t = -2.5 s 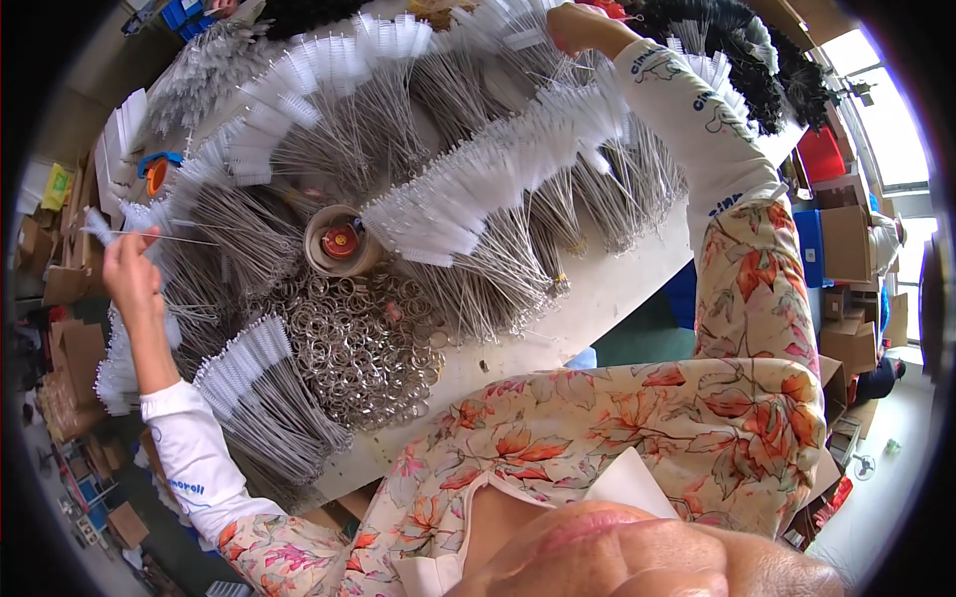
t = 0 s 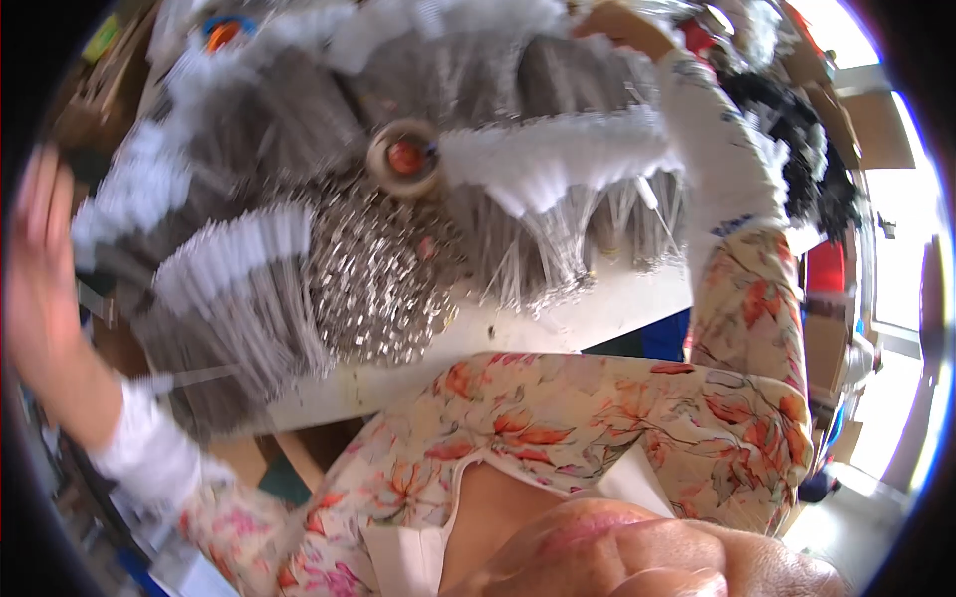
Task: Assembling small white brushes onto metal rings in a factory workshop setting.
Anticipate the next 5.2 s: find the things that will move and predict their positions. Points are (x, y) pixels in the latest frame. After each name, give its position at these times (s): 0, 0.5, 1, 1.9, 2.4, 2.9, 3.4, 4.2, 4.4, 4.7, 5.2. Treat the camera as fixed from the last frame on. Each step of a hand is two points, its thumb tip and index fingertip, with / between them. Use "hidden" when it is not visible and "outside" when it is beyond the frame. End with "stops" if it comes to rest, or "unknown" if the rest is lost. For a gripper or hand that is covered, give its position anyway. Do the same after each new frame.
bunch of white wire brushes: hidden hidden hidden (517, 353) (556, 309) (437, 296) (457, 323) (428, 309) (425, 314) (431, 324) (426, 334)
metal ring: hidden hidden hidden hidden hidden (388, 286) (405, 332) (414, 332) (414, 342) (424, 347) (414, 354)

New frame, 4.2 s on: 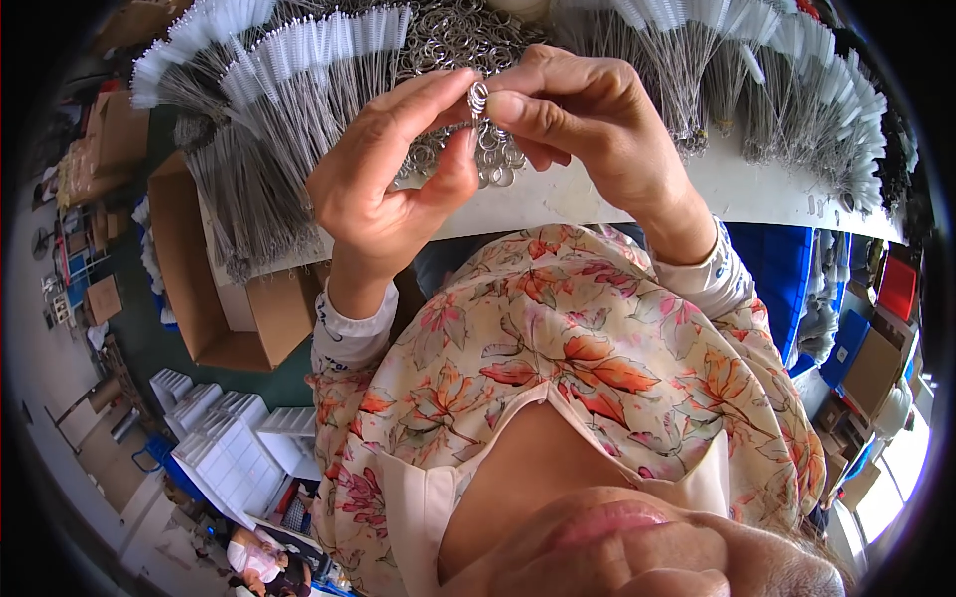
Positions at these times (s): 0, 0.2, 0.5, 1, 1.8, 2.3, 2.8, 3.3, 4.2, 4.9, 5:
bunch of white wire brushes: (500, 107) (495, 120) (502, 137) (494, 152) (552, 166) (583, 182) stops
metal ring: (476, 96) (475, 113) (487, 133) (474, 144) (456, 135) (475, 207) hidden hidden (468, 202) stops
left hand: (461, 124)/(451, 77) (460, 128)/(456, 83) (455, 146)/(471, 105) (450, 153)/(453, 109) (437, 149)/(442, 116) (263, 95)/(257, 101) (228, 204)/(221, 209) (221, 201)/(221, 203) (196, 229)/(206, 212) (184, 223)/(195, 210) (177, 226)/(193, 208)
right hand: (497, 112)/(477, 113) (499, 124)/(487, 120) (500, 141)/(494, 131) (500, 157)/(488, 152) (487, 167)/(480, 158) (498, 205)/(494, 201) (575, 151)/(575, 143) (740, 100)/(750, 90) (689, 44)/(697, 44) unknown

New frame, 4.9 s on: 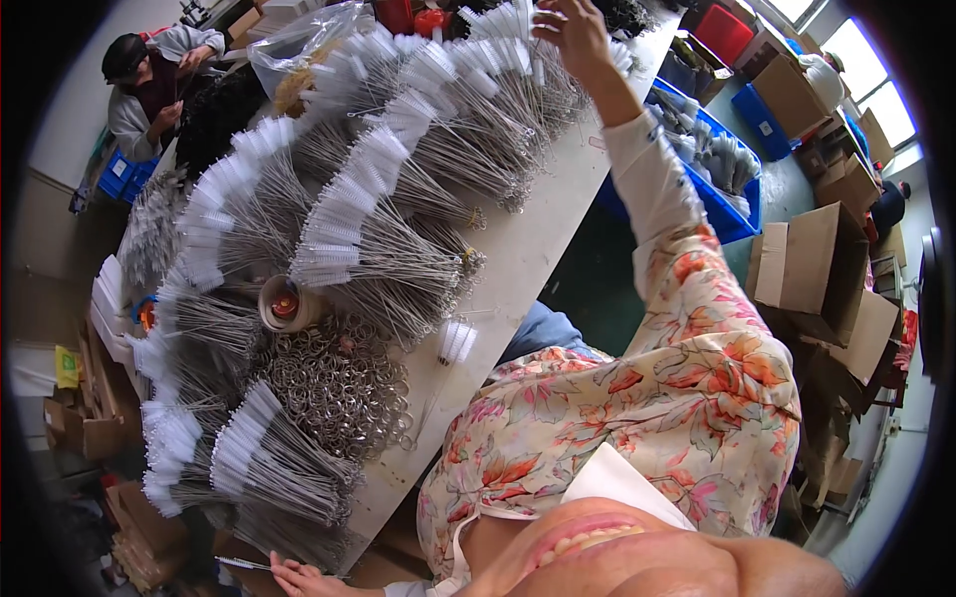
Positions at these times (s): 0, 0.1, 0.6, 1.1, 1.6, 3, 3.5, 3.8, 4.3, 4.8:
bunch of white wire brushes: (251, 564) (245, 563) (244, 530) (243, 534) (321, 294) (340, 331) (345, 336) (314, 491) (351, 320) (404, 418)
left hand: (262, 563)/(263, 551) (259, 567)/(261, 551) (263, 534)/(263, 515) (281, 525)/(267, 507) (353, 325)/(352, 322) (376, 364)/(374, 355) (396, 366)/(387, 362) (311, 440)/(302, 433) (344, 431)/(274, 432) (420, 428)/(402, 419)
right hand: outside (585, 9)/(579, 8) (570, 53)/(568, 48) outside (334, 296)/(306, 314) (444, 310)/(437, 307) (386, 356)/(368, 342) (355, 390)/(345, 380) (365, 328)/(357, 339) (415, 421)/(418, 423)

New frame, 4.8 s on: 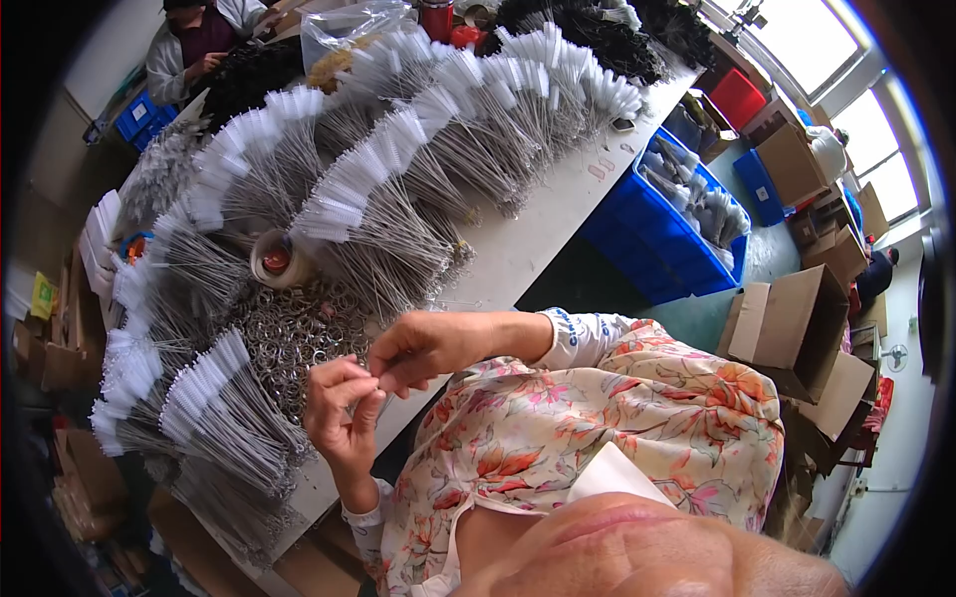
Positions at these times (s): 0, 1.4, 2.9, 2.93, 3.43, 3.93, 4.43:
bunch of white wire brushes: (429, 340) (429, 340) (318, 361) (321, 362) (329, 386) (306, 503) (394, 520)
metal ring: hidden (354, 417) (269, 348) (272, 349) (286, 377) (267, 517) hidden
bunch of white wire brushes: (373, 381) (368, 411) (302, 375) (305, 377) (318, 407) (308, 535) (392, 524)
left hand: (388, 392)/(372, 380) (334, 412)/(329, 405) (255, 358)/(267, 350) (255, 359)/(269, 350) (268, 392)/(270, 374) (248, 531)/(261, 511) (376, 480)/(373, 481)
right hand: (384, 386)/(386, 392) (385, 413)/(382, 409) (294, 354)/(293, 354) (295, 352)/(294, 352) (299, 380)/(298, 382) (328, 448)/(312, 444) (378, 456)/(376, 455)

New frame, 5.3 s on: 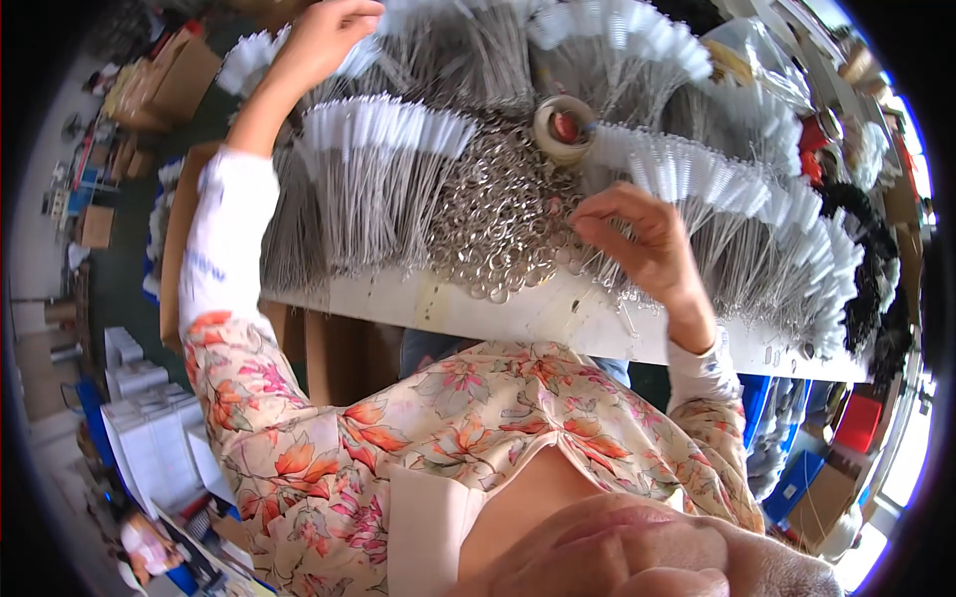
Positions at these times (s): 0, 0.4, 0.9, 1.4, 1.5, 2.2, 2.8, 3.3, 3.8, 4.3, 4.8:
bunch of white wire brushes: hidden hidden outside (475, 5) (475, 7) outside (219, 76) (208, 100) (199, 128) (207, 142) (585, 30)
left hand: (366, 24)/(369, 17) (414, 0)/(398, 6) outside (481, 34)/(473, 40) (491, 33)/(484, 39) outside (231, 101)/(257, 94) (215, 122)/(252, 124) (212, 152)/(227, 134) (223, 168)/(249, 164) (589, 78)/(630, 91)
right hand: (584, 228)/(578, 214) (700, 101)/(700, 103) (601, 60)/(611, 66) (768, 48)/(768, 45) (781, 74)/(784, 70) (781, 118)/(790, 121) (708, 106)/(718, 100) (715, 100)/(722, 98) (696, 106)/(711, 102) (787, 69)/(786, 72) (799, 31)/(789, 36)

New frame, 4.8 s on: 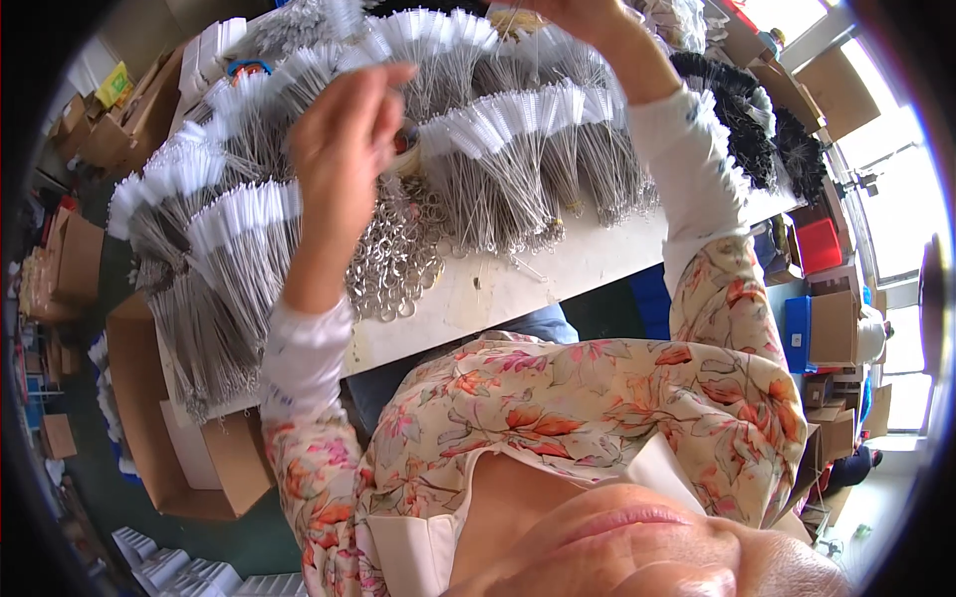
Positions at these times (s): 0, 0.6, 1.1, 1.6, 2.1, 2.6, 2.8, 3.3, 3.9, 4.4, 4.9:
bunch of white wire brushes: (358, 52) (538, 279) (676, 261) (657, 228) (590, 326) (684, 296) (637, 292) (558, 292) (567, 272) (473, 277) (473, 303)
metal ring: hidden hidden hidden hidden hidden hidden hidden (417, 264) (463, 282) (455, 273) (453, 290)
left hand: (373, 81)/(409, 76) (558, 234)/(560, 221) (566, 289)/(566, 273) (705, 456)/(711, 445) (561, 334)/(563, 313) (461, 289)/(460, 281) (446, 269)/(445, 261) (429, 254)/(422, 248) (454, 286)/(457, 263) (449, 286)/(448, 259) (441, 298)/(448, 267)
right hand: outside (571, 199)/(548, 193) (620, 266)/(620, 264) (606, 249)/(606, 249) (567, 318)/(559, 323) (600, 281)/(600, 280) (566, 283)/(565, 280) (510, 285)/(506, 282) (485, 316)/(475, 304) (468, 274)/(458, 277) (473, 300)/(469, 308)

